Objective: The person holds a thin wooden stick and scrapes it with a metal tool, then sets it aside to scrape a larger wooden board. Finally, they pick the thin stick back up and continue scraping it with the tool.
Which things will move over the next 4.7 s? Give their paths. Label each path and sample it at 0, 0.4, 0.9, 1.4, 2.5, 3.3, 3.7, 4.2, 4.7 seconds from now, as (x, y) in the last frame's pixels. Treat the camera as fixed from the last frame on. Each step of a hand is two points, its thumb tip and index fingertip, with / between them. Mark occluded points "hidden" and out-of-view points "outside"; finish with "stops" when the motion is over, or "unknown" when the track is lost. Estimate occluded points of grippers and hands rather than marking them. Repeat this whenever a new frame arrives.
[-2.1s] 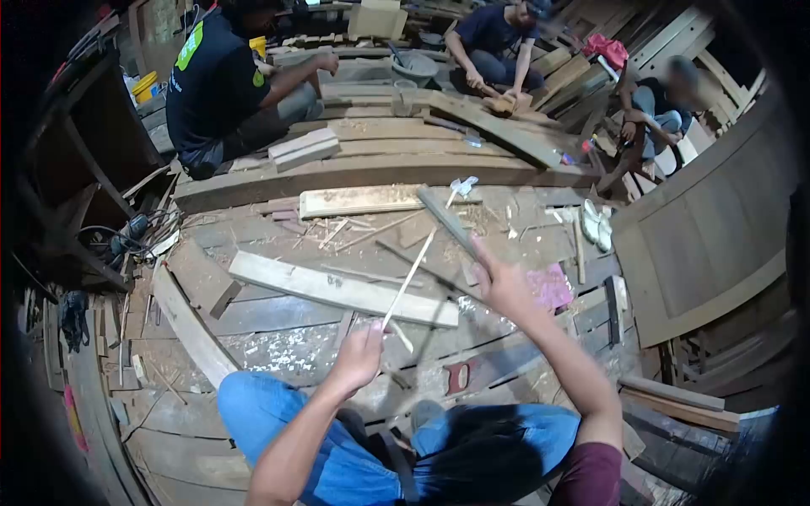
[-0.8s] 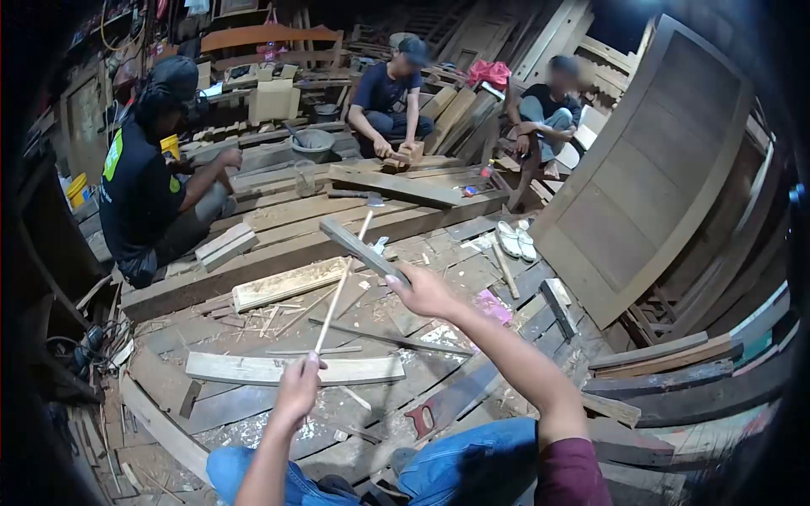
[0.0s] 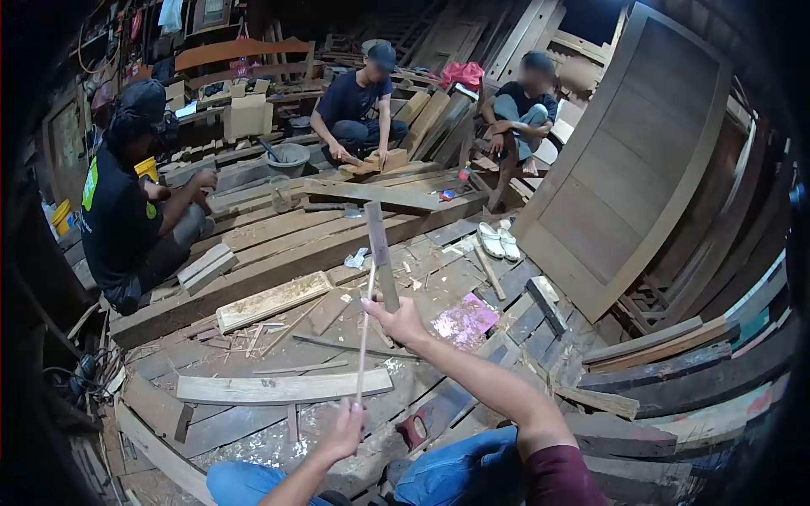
thin pale wooden stick: (364, 339) (354, 333) (353, 372) (292, 340) (316, 348) (327, 349) (324, 350) (348, 373) (310, 355)
long grey-brown sanding bar (scraping tool): (383, 269) (331, 324) (349, 410) (359, 387) (328, 349) (350, 306) (342, 324) (374, 295) (303, 371)
left hand: (357, 404)/(361, 411) (289, 366)/(300, 364) (336, 407)/(334, 418) (299, 379)/(303, 382) (316, 404)/(324, 400) (318, 412)/(322, 403) (316, 419)/(316, 407) (338, 413)/(348, 419) (307, 393)/(319, 393)
right hand: (363, 304)/(366, 306) (359, 355)/(359, 347) (359, 391)/(348, 385) (383, 372)/(367, 358) (365, 366)/(344, 344) (377, 332)/(362, 307) (362, 343)/(355, 312) (353, 319)/(366, 334) (346, 383)/(325, 356)

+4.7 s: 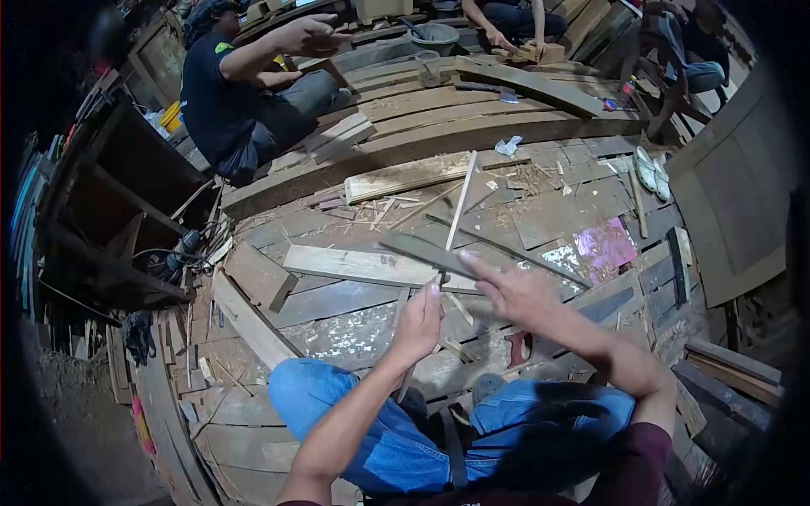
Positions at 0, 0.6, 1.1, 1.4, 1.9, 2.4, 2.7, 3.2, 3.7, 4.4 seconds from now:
thin pale wooden stick: (451, 240) (458, 256) (462, 251) (457, 246) (460, 247) (462, 248) (468, 247) (475, 260) (479, 262) (460, 234)
long grey-brown sanding bar (scraping tool): (438, 258) (500, 197) (503, 189) (477, 218) (495, 189) (494, 188) (500, 194) (518, 186) (514, 184) (543, 181)
left hand: (434, 286)/(447, 287) (436, 295)/(439, 296) (438, 293)/(441, 313) (441, 285)/(447, 285) (437, 296)/(441, 288) (443, 291)/(443, 281) (448, 291)/(451, 282) (449, 306)/(452, 301) (452, 307)/(455, 302) (431, 291)/(438, 274)
right hand: (484, 284)/(470, 246) (515, 235)/(513, 197) (524, 231)/(520, 194) (499, 257)/(497, 218) (515, 230)/(510, 189) (514, 234)/(512, 194) (513, 246)/(506, 206) (531, 224)/(532, 187) (528, 231)/(528, 193) (545, 206)/(558, 180)

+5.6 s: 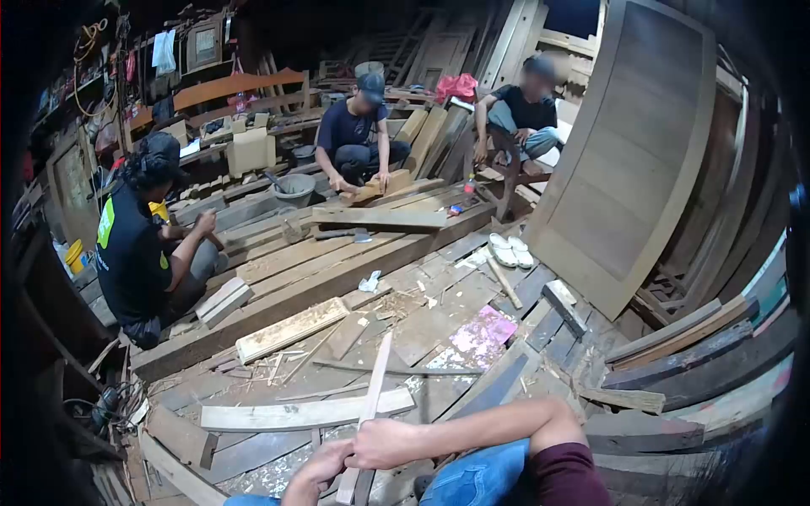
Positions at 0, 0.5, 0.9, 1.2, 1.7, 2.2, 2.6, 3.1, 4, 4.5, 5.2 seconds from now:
thin pale wooden stick: (367, 415) (269, 399) (297, 386) (296, 389) (337, 383) (362, 386) (340, 397) (323, 393) stops
long grey-brown sanding bar (scraping tool): (366, 478) (336, 424) (313, 402) (307, 402) (339, 360) (387, 310) (334, 346) (330, 383) (328, 376) (331, 341) (329, 364)
left hand: (350, 440)/(360, 453) (283, 415)/(290, 417) (292, 408)/(313, 423) (293, 412)/(314, 429) (345, 450)/(348, 452) (360, 452)/(359, 457) (344, 418)/(343, 423) (325, 414)/(322, 420) (324, 409)/(320, 414) (330, 416)/(324, 421) (329, 407)/(316, 405)
right hand: (365, 461)/(364, 455) (364, 426)/(340, 394) (350, 422)/(323, 398) (348, 423)/(318, 405) (374, 365)/(353, 343) (365, 340)/(373, 333) (342, 382)/(345, 362) (365, 402)/(335, 385) (358, 392)/(335, 372) (361, 380)/(337, 354) (359, 382)/(341, 357)

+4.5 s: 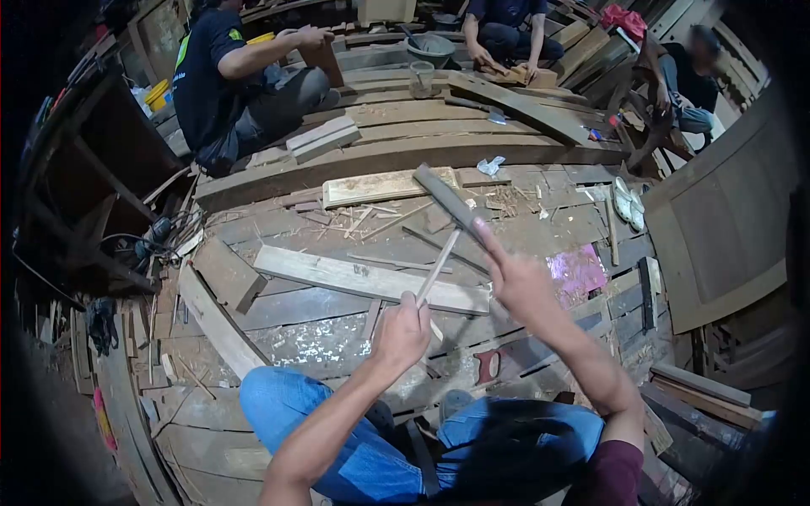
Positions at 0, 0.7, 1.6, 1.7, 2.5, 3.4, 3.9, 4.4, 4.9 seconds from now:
thin pale wooden stick: (433, 273) (433, 274) (447, 269) (449, 274) (454, 274) (438, 241) (450, 240) (482, 250) (466, 215)
long grey-brown sanding bar (scraping tool): (466, 218) (457, 246) (481, 238) (469, 256) (479, 244) (597, 377) (501, 450) (511, 453) (616, 283)
left hand: (420, 306)/(410, 308) (430, 298)/(412, 290) (436, 290)/(436, 268) (438, 290)/(438, 274) (447, 290)/(448, 273) (432, 247)/(436, 237) (445, 252)/(437, 262) (469, 260)/(467, 265) (459, 223)/(458, 221)
right hand: (480, 278)/(468, 236) (481, 281)/(479, 244) (499, 288)/(485, 248) (492, 299)/(474, 263) (497, 290)/(482, 250) (580, 400)/(595, 381) (472, 464)/(487, 463) (495, 456)/(501, 460) (606, 302)/(611, 293)

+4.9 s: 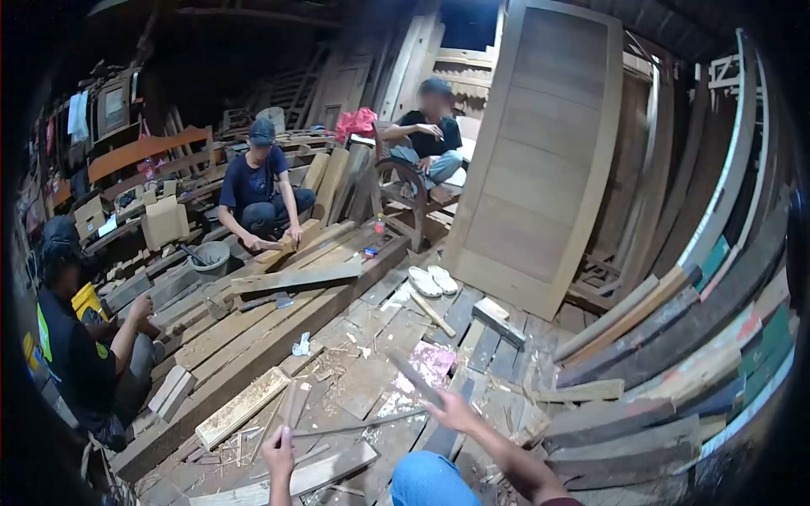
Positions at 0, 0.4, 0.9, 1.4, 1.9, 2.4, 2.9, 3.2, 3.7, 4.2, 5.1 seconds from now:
thin pale wooden stick: (287, 420) (261, 444) (239, 475) (187, 496) (242, 479) (255, 481) (243, 490) (249, 497) (237, 494) (235, 501) (229, 503)
long grey-brown sanding bar (scraping tool): (423, 386) (274, 399) (253, 424) (223, 442) (245, 458) (253, 437) (249, 487) (244, 453) (250, 497) (222, 452) (238, 500)
left hand: (286, 429)/(287, 426) (260, 454)/(264, 461) (243, 499)/(240, 498) (194, 503)/outside (248, 496)/(254, 498) (259, 497)/(262, 497) outside/(252, 505) outside outside outside outside
right hand: (423, 406)/(428, 392) (269, 426)/(278, 412) (243, 438)/(250, 446) (226, 453)/(220, 435) (273, 477)/(247, 463) (285, 472)/(257, 456) (275, 484)/(245, 470) (275, 484)/(243, 469) (282, 502)/(247, 495) (260, 479)/(227, 472) (257, 479)/(222, 473)

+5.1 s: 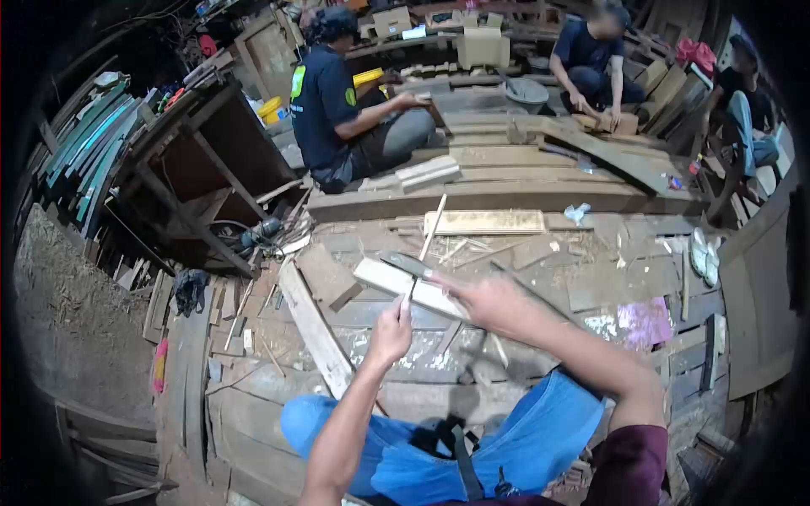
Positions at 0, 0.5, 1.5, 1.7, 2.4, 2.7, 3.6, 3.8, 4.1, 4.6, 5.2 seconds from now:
thin pale wooden stick: (416, 272) (415, 268) (408, 278) (409, 278) (414, 269) (415, 270) (424, 275) (432, 272) (439, 261) (467, 269) (476, 272)
long grey-brown sanding bar (scraping tool): (430, 275) (445, 228) (441, 221) (431, 236) (442, 214) (408, 279) (431, 262) (501, 194) (514, 219) (557, 193) (561, 208)
left hand: (406, 300)/(408, 305) (406, 296)/(408, 301) (401, 306)/(404, 314) (402, 309)/(405, 311) (401, 300)/(408, 304) (402, 303)/(407, 318) (410, 308)/(418, 310) (413, 310)/(417, 302) (416, 309)/(410, 283) (431, 324)/(431, 297) (436, 340)/(443, 317)
right hand: (469, 272)/(443, 242) (456, 282)/(432, 250) (459, 265)/(432, 232) (451, 274)/(426, 242) (461, 268)/(432, 238) (453, 302)/(417, 279) (476, 268)/(447, 238) (516, 214)/(503, 178) (506, 226)/(523, 191) (517, 196)/(506, 190) (500, 235)/(507, 201)

